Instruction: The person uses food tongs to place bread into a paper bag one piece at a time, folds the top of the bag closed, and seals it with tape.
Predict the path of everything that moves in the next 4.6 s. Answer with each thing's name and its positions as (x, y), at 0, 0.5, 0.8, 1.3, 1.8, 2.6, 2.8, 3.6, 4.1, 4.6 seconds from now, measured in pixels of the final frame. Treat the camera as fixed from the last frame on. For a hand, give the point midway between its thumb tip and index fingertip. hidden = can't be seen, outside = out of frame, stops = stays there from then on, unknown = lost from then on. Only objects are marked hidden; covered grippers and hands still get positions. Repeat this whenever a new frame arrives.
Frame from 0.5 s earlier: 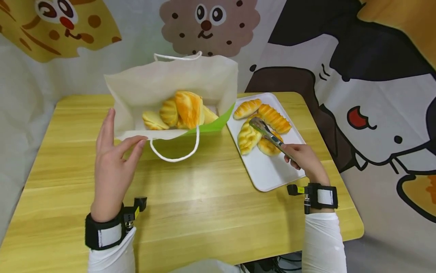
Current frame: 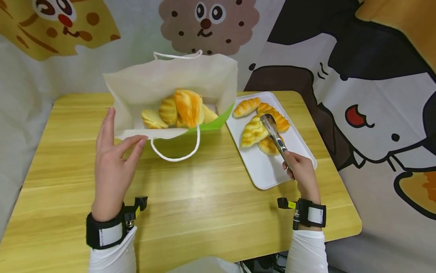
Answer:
metal food tongs: (276, 136) (287, 137) (300, 133) (305, 106) (252, 98) (205, 107) (202, 107) (184, 100) (195, 102) (211, 99)
large pale yellow croissant: (256, 130) (265, 124) (276, 114) (276, 81) (222, 71) (180, 106) (178, 109) (164, 111) (173, 115) (177, 113)
right hand: (287, 154) (295, 155) (307, 152) (310, 136) (262, 124) (228, 131) (227, 125) (207, 111) (213, 106) (231, 102)

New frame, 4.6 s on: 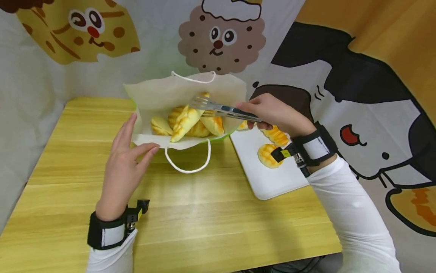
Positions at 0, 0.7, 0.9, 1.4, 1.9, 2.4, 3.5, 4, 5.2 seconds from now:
metal food tongs: (223, 109) (234, 104) (243, 104) (268, 106) (287, 117) (296, 140) (298, 175) (293, 176) (286, 167)
round crosshatched bun: (269, 155) (269, 155) (269, 155) (269, 155) (269, 155) (269, 155) (269, 155) (269, 155) (271, 143)
right hand: (241, 113) (257, 110) (264, 113) (287, 124) (300, 136) (304, 159) (304, 190) (303, 190) (295, 182)

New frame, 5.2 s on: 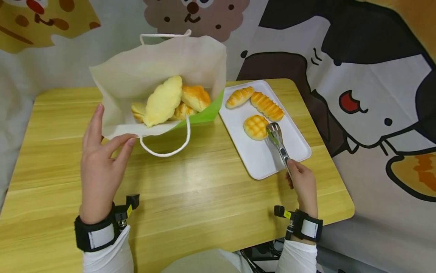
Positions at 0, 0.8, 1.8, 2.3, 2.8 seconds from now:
metal food tongs: (281, 146) (273, 143) (283, 143) (300, 136) (310, 111)
round crosshatched bun: (256, 127) (249, 125) (259, 120) (273, 103) (276, 71)
right hand: (291, 162) (283, 157) (292, 158) (308, 151) (320, 134)

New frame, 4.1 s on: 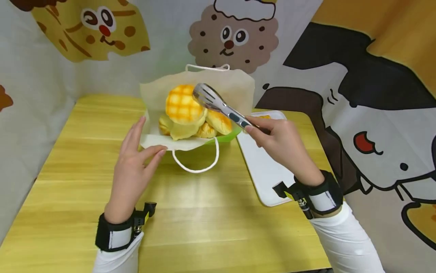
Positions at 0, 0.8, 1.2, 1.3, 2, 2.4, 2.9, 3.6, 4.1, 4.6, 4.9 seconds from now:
metal food tongs: hidden (199, 109) (194, 111) (191, 112) (201, 104) (210, 108) (236, 111) (300, 125) (316, 149) (311, 164) (308, 171)

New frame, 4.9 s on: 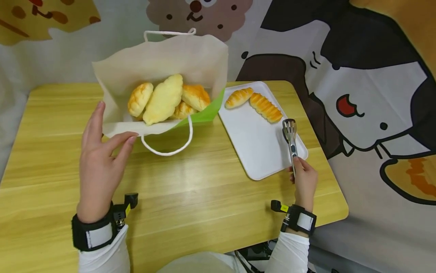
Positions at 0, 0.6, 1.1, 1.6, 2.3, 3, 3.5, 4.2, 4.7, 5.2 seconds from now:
metal food tongs: (292, 145) (290, 144) (288, 139) (286, 135) (283, 132) (281, 137) (287, 143) (298, 137) (312, 129) (312, 116)
long ridged orange bread roll: (266, 108) (266, 108) (266, 108) (266, 108) (266, 108) (265, 110) (269, 114) (280, 103) (290, 83) (273, 60)
right hand: (298, 157) (297, 157) (294, 150) (293, 146) (289, 142) (286, 149) (291, 154) (303, 151) (316, 146) (321, 136)

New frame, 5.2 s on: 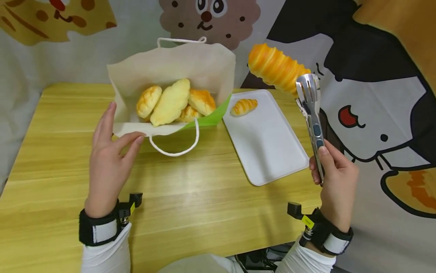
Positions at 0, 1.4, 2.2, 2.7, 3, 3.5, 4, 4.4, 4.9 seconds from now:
metal food tongs: (314, 124) (235, 88) (222, 80) (225, 78) (227, 76) (233, 75) (245, 81) (261, 80) (277, 91)
long ridged orange bread roll: (279, 70) (184, 80) (183, 83) (185, 84) (185, 84) (196, 86) stops
right hand: (323, 144) (256, 101) (243, 92) (246, 85) (247, 83) (254, 83) (266, 93) (281, 99) (288, 115)

